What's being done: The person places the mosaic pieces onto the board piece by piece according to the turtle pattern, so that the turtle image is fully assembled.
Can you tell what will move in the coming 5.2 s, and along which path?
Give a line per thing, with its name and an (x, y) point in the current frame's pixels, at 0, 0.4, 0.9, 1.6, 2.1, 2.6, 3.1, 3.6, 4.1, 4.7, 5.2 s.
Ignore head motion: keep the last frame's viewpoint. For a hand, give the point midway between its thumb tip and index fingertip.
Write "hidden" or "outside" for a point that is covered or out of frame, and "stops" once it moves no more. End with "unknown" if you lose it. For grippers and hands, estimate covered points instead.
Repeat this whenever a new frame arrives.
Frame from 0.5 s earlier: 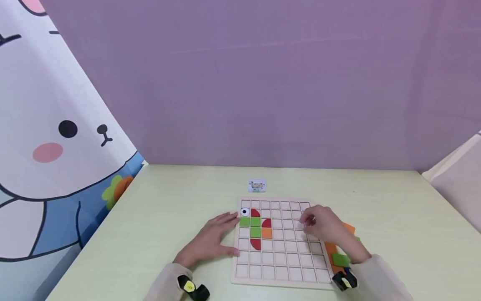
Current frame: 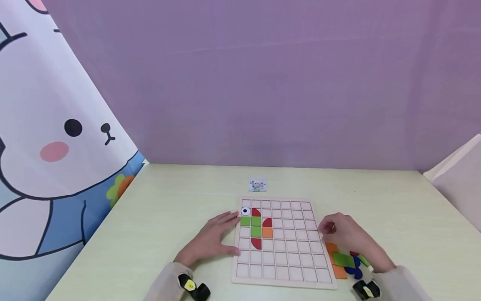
orange square tile: (331, 248) (331, 248) (332, 248) (334, 252) (331, 244) (318, 237) (298, 236) (282, 238) (268, 241) (267, 246) (267, 245)
right hand: (319, 237) (326, 246) (329, 251) (333, 255) (330, 245) (316, 237) (297, 235) (280, 236) (267, 239) stops

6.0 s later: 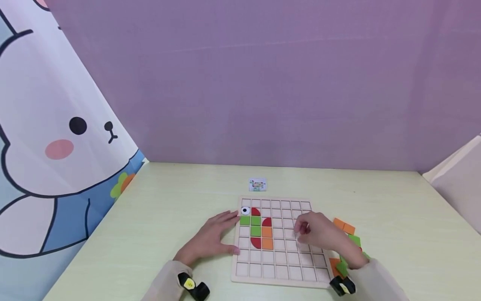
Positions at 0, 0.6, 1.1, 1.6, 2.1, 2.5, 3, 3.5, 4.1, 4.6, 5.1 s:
blue semicircle tile: (356, 263) (356, 263) (356, 263) (357, 261) (355, 258) (353, 254) (344, 246) (318, 241) (296, 241) (280, 244) (269, 252)
right hand: (297, 238) (325, 248) (345, 255) (354, 262) (353, 261) (353, 257) (342, 250) (315, 246) (292, 245) (277, 248) (266, 257)

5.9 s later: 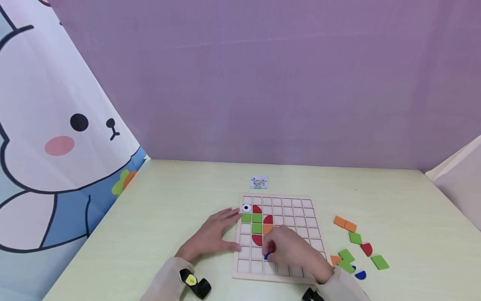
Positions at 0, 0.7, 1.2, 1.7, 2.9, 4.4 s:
right hand: (264, 258) (263, 257) (266, 251) (285, 247) (269, 252) (350, 248)

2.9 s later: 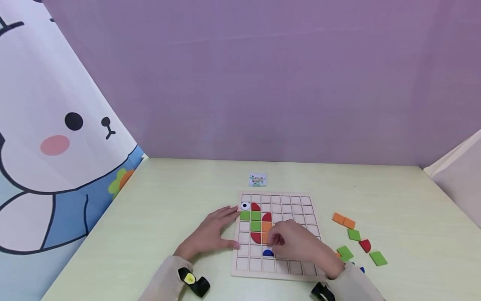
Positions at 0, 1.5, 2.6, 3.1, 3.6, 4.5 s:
green square tile: (345, 253) (345, 253) (341, 245) (326, 236) (305, 226) (277, 217)
right hand: (269, 249) (347, 243) (339, 248) (326, 235) (304, 226) (276, 215)

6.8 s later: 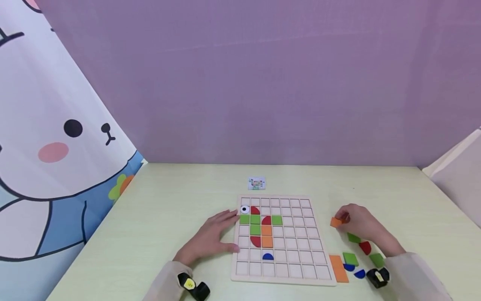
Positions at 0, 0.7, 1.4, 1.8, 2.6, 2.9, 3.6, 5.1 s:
orange square tile: (336, 222) (321, 219) (299, 222) (286, 226) (278, 230) stops
right hand: (336, 225) (320, 222) (298, 223) (285, 226) (277, 230) (276, 230) (277, 230) (341, 227)

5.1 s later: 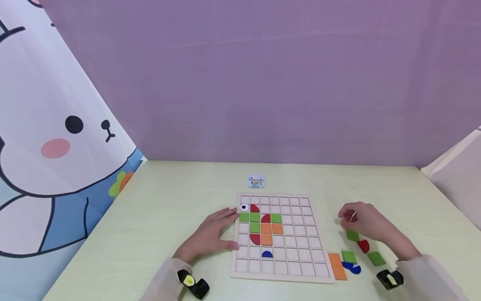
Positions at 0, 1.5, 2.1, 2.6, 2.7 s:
green square tile: (352, 236) (342, 233) (324, 227) (300, 229) (295, 231)
right hand: (339, 225) (341, 236) (324, 227) (299, 228) (294, 229)

